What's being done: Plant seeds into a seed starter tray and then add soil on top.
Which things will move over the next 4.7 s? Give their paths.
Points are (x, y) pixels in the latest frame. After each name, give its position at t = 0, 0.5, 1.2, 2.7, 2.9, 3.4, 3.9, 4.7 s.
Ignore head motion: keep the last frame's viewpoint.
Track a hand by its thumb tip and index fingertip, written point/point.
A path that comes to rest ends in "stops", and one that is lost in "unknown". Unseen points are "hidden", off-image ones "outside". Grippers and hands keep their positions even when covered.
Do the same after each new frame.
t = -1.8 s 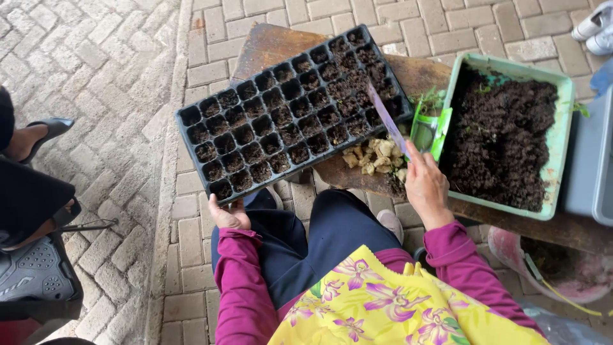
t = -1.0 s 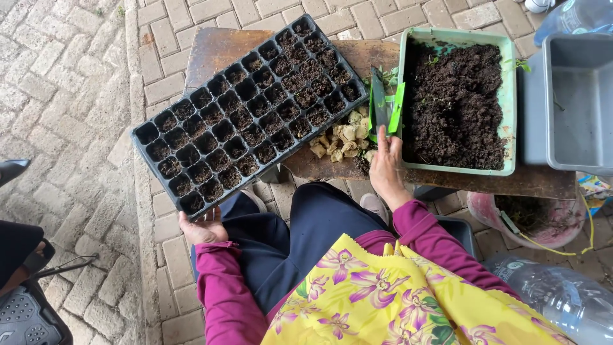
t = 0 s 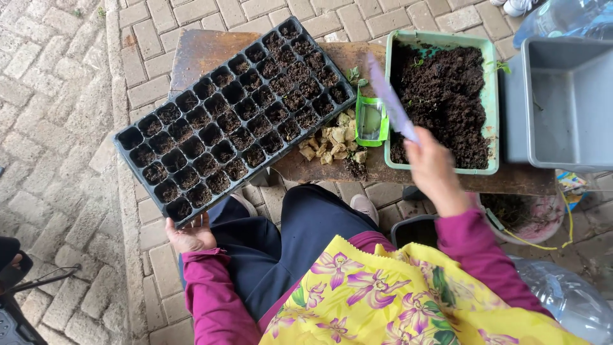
purple knife: (395, 107) (506, 141) (473, 143) (468, 128) (442, 119) (328, 114) (297, 105) (296, 105)
black seed starter tray: (237, 119) (237, 124) (238, 122) (241, 119) (244, 120) stops
left hand: (166, 222)/(174, 210) (165, 222)/(174, 211) (165, 222)/(174, 212) (173, 218)/(183, 210) (176, 218)/(185, 210) (182, 217)/(190, 209) (185, 218)/(191, 210) (187, 218)/(191, 210)
right hand: (412, 143)/(415, 129) (526, 164)/(528, 146) (487, 158)/(484, 144) (486, 149)/(488, 132) (462, 140)/(462, 122) (349, 132)/(348, 114) (320, 123)/(311, 105) (331, 123)/(320, 114)

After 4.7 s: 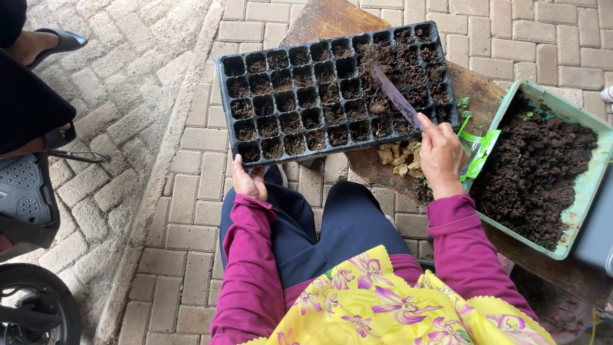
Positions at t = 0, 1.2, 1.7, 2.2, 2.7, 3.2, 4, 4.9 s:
purple knife: (399, 102) (387, 80) (416, 73) (403, 73) (430, 83) (420, 83) (403, 73) (400, 74)
right hand: (425, 134)/(420, 121) (411, 111)/(408, 93) (433, 107)/(434, 89) (421, 106)/(421, 87) (440, 122)/(446, 101) (430, 118)/(435, 97) (423, 108)/(422, 90) (415, 109)/(421, 89)

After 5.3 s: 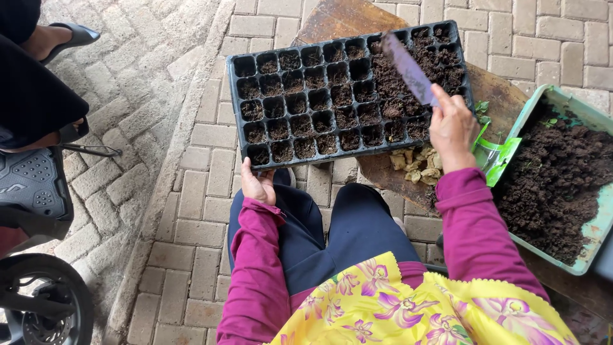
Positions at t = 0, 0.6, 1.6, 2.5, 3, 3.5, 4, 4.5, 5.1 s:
purple knife: (413, 75) (450, 91) (407, 128) (412, 125) (402, 126) (469, 109) (425, 112) (417, 87) (425, 78)
right hand: (437, 110)/(435, 92) (464, 130)/(466, 110) (430, 168)/(428, 150) (433, 165)/(431, 149) (426, 163)/(423, 146) (476, 151)/(481, 131) (440, 156)/(438, 139) (429, 131)/(430, 113) (434, 120)/(434, 101)

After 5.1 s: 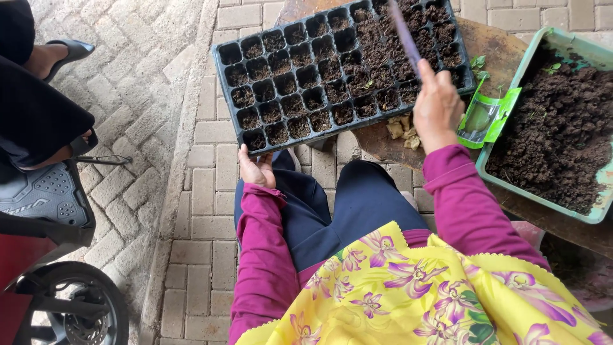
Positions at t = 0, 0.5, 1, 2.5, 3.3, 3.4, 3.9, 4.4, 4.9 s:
purple knife: (408, 43) (413, 52) (413, 88) (572, 126) (583, 128) (586, 125) (441, 81) (376, 44) (385, 40)
black seed starter tray: (342, 69) (341, 67) (335, 65) (326, 63) (328, 68) (330, 70) (334, 69) stops
left hand: (241, 147)/(247, 141) (240, 145)/(247, 139) (234, 145)/(241, 138) (226, 142)/(232, 132) (229, 144)/(234, 135) (230, 145)/(236, 137) (240, 143)/(245, 137) stops
right hand: (424, 86)/(420, 66) (427, 107)/(422, 86) (437, 129)/(437, 105) (573, 149)/(586, 131) (590, 156)/(598, 135) (593, 153)/(600, 131) (458, 105)/(459, 83) (392, 75)/(396, 52) (417, 72)/(408, 55)

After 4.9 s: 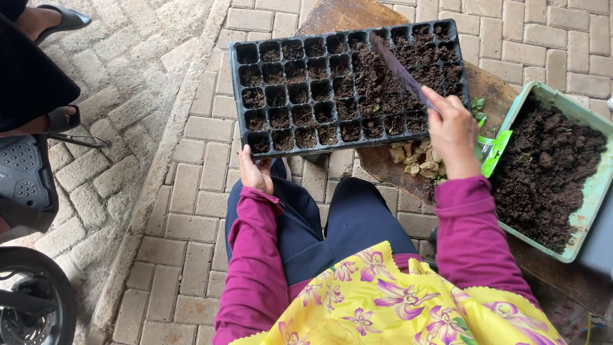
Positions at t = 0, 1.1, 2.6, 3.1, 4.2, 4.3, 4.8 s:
purple knife: (404, 75) (357, 86) (575, 231) (539, 225) (529, 188) (496, 168) (372, 102)
black seed starter tray: (350, 89) (350, 88) (341, 82) (339, 80) (336, 87) (337, 87) (344, 92)
left hand: (244, 147)/(246, 141) (243, 147)/(247, 140) (233, 141)/(240, 133) (229, 139)/(236, 132) (231, 146)/(238, 139) (232, 146)/(239, 140) (241, 147)/(245, 140)
right hand: (429, 110)/(423, 92) (374, 132)/(368, 110) (564, 264)/(579, 252) (538, 246)/(547, 232) (533, 208)/(537, 189) (504, 189)/(507, 170) (375, 134)/(381, 114)

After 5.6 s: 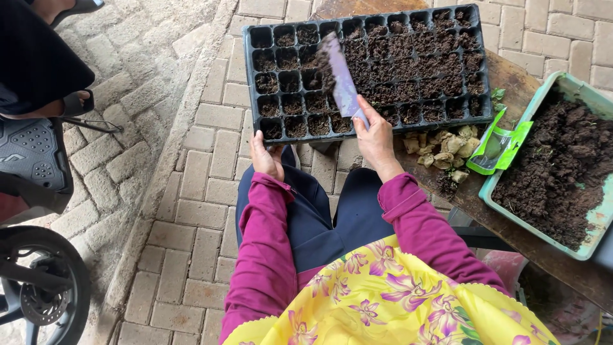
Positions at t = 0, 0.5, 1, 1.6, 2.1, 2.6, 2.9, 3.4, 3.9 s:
purple knife: (343, 82) (353, 78) (592, 189) (563, 173) (538, 165) (552, 170) (562, 171) (441, 105) (347, 71)
black seed starter tray: (367, 75) (359, 74) (346, 67) (341, 62) (342, 64) (345, 65) (343, 68) (352, 68) (356, 67)
left hand: (256, 133)/(257, 126) (250, 133)/(253, 127) (237, 126)/(245, 118) (230, 123)/(239, 115) (230, 122)/(238, 115) (235, 125)/(244, 118) (236, 126)/(245, 120) (248, 125)/(251, 119) (252, 126)/(251, 120)
right hand: (354, 118)/(359, 96) (372, 120)/(376, 95) (578, 223)/(595, 213) (557, 201)/(573, 187) (542, 183)/(547, 167) (558, 192)/(561, 175) (568, 193)/(572, 175) (453, 132)/(454, 107) (360, 108)/(363, 84)

